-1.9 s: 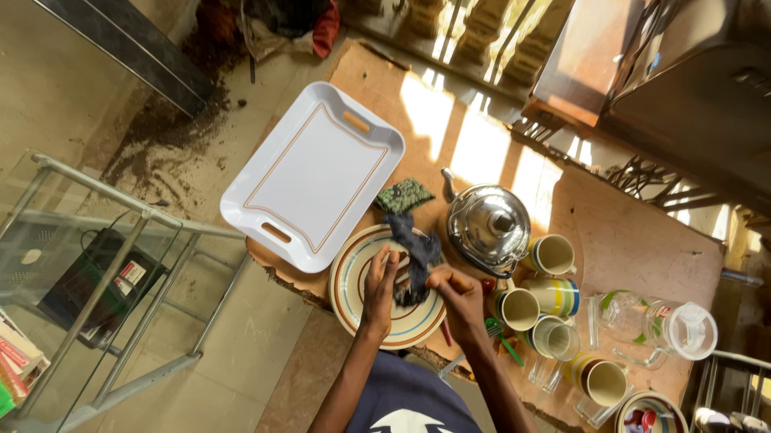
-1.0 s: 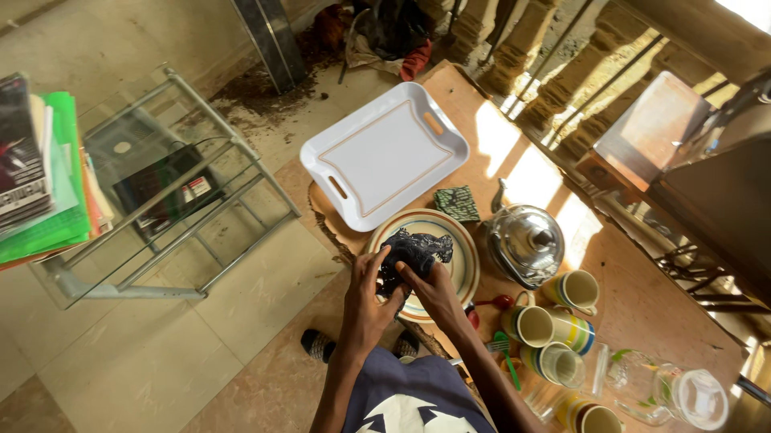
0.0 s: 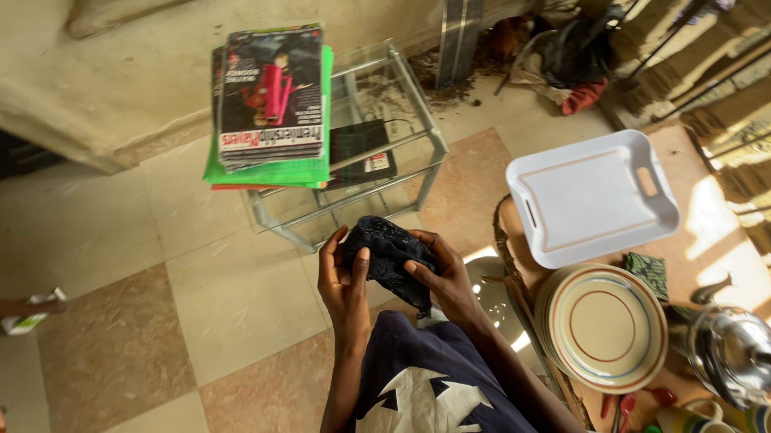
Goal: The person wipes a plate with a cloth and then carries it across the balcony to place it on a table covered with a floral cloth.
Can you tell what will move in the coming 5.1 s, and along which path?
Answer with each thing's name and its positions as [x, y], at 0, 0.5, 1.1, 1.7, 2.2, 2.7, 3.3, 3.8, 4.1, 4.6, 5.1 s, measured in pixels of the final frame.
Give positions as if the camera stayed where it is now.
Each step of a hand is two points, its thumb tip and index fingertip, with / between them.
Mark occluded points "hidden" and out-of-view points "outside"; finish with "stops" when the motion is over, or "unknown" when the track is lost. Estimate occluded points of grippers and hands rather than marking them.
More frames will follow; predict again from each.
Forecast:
dark blue rag: [389, 255] [284, 250] [168, 211] [70, 271] outside outside outside outside outside outside outside
left hand: [364, 250]/[344, 226] [248, 260]/[241, 251] [154, 218]/[128, 220] [31, 294]/[10, 305] outside outside outside outside outside outside outside
right hand: [406, 263]/[407, 235] [298, 247]/[290, 225] [174, 193]/[163, 188] [123, 233]/[115, 227] outside outside outside outside outside outside outside

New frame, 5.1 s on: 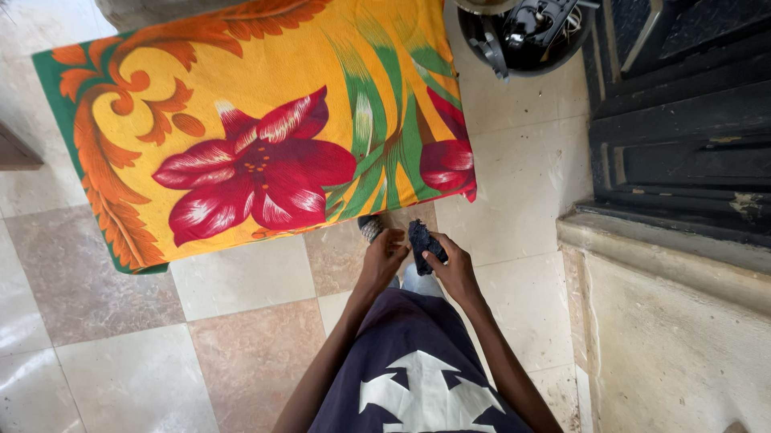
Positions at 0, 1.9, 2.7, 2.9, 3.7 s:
dark blue rag: [424, 245] [383, 134] [415, 139] [362, 191] [329, 275]
left hand: [408, 246]/[401, 233] [348, 199]/[344, 187] [333, 208]/[329, 198] [322, 207]/[318, 200] [285, 208]/[284, 212]
right hand: [424, 254]/[429, 233] [393, 138]/[386, 125] [421, 145]/[424, 128] [368, 199]/[366, 195] [326, 263]/[320, 264]

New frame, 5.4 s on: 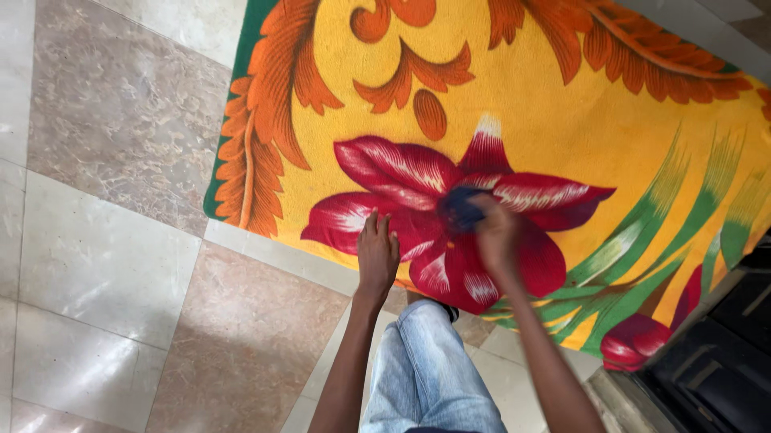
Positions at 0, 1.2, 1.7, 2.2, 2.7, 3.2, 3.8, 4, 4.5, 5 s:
dark blue rag: [463, 208] [352, 244] [278, 263] [338, 177] [390, 190] [329, 210] [230, 164] [284, 121] [356, 173] [285, 128]
left hand: [393, 235]/[387, 217] [312, 237]/[312, 219] [248, 234]/[243, 216] [274, 243]/[271, 222] [237, 232]/[239, 216] [206, 230]/[199, 209] [184, 213]/[179, 195] [182, 218]/[180, 200] [190, 194]/[190, 176] [232, 159]/[234, 141]
right hand: [483, 229]/[476, 208] [366, 257]/[357, 247] [300, 271]/[280, 262] [331, 195]/[322, 181] [380, 194]/[379, 182] [341, 235]/[334, 213] [248, 185]/[230, 169] [283, 138]/[276, 133] [363, 192]/[358, 176] [306, 149]/[287, 128]

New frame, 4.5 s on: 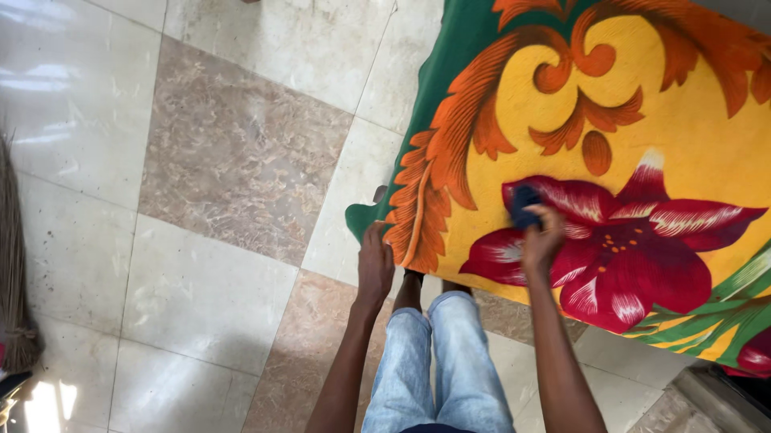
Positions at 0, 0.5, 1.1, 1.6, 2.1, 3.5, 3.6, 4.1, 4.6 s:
dark blue rag: [524, 207] [467, 172] [442, 145] [444, 96] [534, 24] [411, 90] [468, 127] [652, 342] outside
left hand: [386, 240]/[382, 223] [432, 206]/[430, 189] [477, 189]/[474, 170] [520, 148]/[522, 111] [508, 160]/[519, 122] [501, 159]/[516, 121] [502, 151]/[516, 115] [644, 341]/[637, 302] outside
right hand: [531, 224]/[530, 210] [485, 189]/[473, 173] [459, 157]/[450, 146] [483, 118]/[470, 108] [531, 60]/[531, 41] [429, 100]/[423, 88] [479, 161]/[483, 128] [662, 355]/[662, 330] outside

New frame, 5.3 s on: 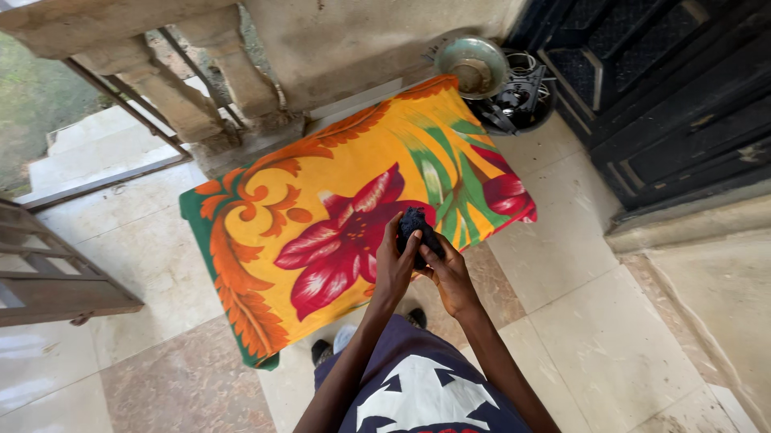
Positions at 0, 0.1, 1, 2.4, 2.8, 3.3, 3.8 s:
dark blue rag: [416, 236] [439, 232] [493, 177] [420, 111] [386, 110] [458, 80] [517, 120]
left hand: [418, 231]/[405, 213] [438, 228]/[427, 208] [495, 163]/[482, 158] [435, 138]/[408, 123] [442, 140]/[425, 114] stops
right hand: [426, 248]/[420, 234] [443, 250]/[441, 232] [498, 190]/[491, 186] [432, 110]/[432, 108] [394, 115]/[394, 112] [461, 82]/[466, 79] [520, 120]/[522, 114]

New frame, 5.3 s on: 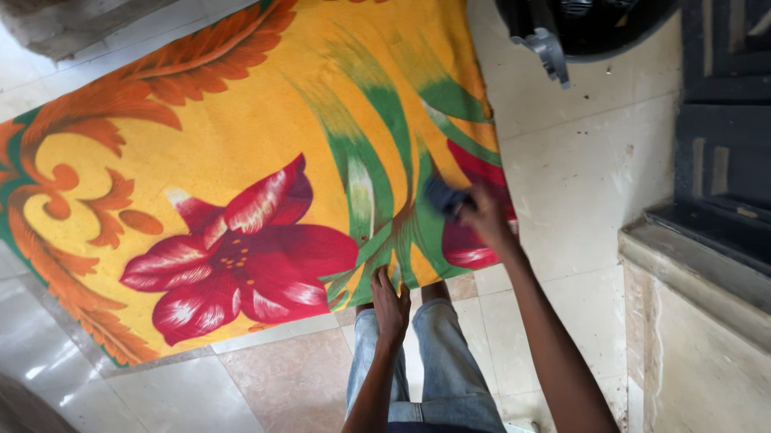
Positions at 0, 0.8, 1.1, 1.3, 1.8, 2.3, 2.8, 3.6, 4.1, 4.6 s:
dark blue rag: [446, 196] [384, 214] [333, 287] [375, 188] [291, 345] outside outside outside outside outside
left hand: [405, 281]/[385, 261] [327, 313]/[315, 296] [290, 313]/[274, 298] [268, 318]/[256, 305] [271, 348]/[266, 328] outside outside outside outside outside
right hand: [460, 208]/[465, 201] [381, 225]/[387, 239] [339, 285]/[342, 275] [373, 200]/[380, 200] [294, 350]/[298, 344] outside outside outside outside outside

